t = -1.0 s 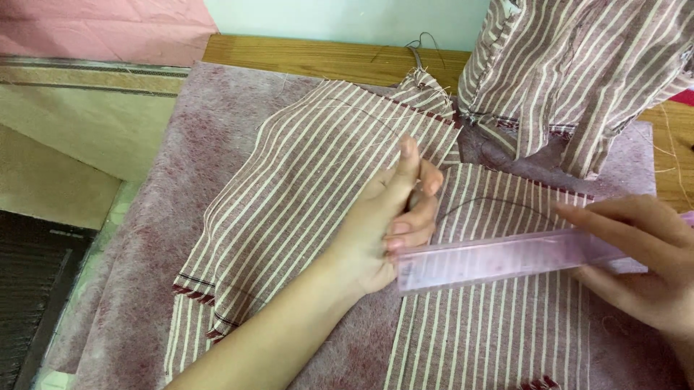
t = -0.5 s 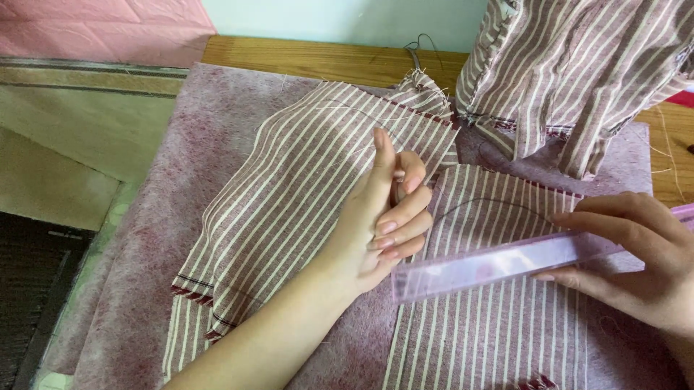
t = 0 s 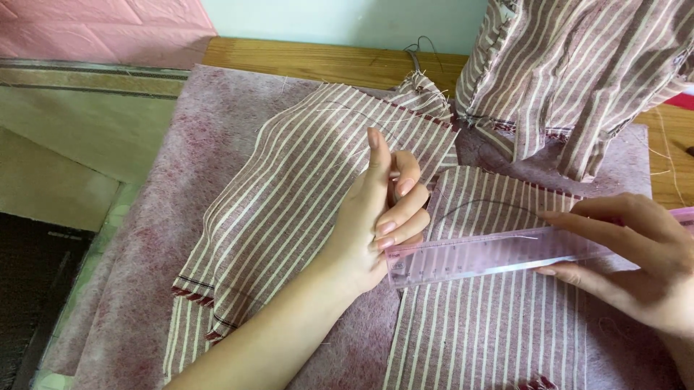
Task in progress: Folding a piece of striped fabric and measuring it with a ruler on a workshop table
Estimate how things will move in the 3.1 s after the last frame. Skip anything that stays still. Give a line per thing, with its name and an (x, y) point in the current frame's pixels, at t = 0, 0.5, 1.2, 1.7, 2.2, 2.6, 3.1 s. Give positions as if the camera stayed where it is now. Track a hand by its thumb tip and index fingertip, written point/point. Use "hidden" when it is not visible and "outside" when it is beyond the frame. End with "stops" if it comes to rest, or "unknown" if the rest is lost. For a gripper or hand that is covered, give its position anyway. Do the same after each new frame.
translucent pink ruler: (542, 246) (544, 245) (541, 247) (537, 249) (542, 252) (548, 249) (550, 261)
left hand: (375, 137)/(401, 194) (379, 138)/(405, 198) (381, 144)/(405, 206) (385, 141)/(403, 200) (378, 142)/(401, 195) (422, 165)/(430, 218) (435, 175)/(438, 229)
right hand: (547, 270)/(554, 214) (550, 269)/(553, 213) (552, 273)/(548, 220) (552, 270)/(546, 227) (561, 261)/(552, 226) (552, 246)/(552, 223) (543, 264)/(545, 231)

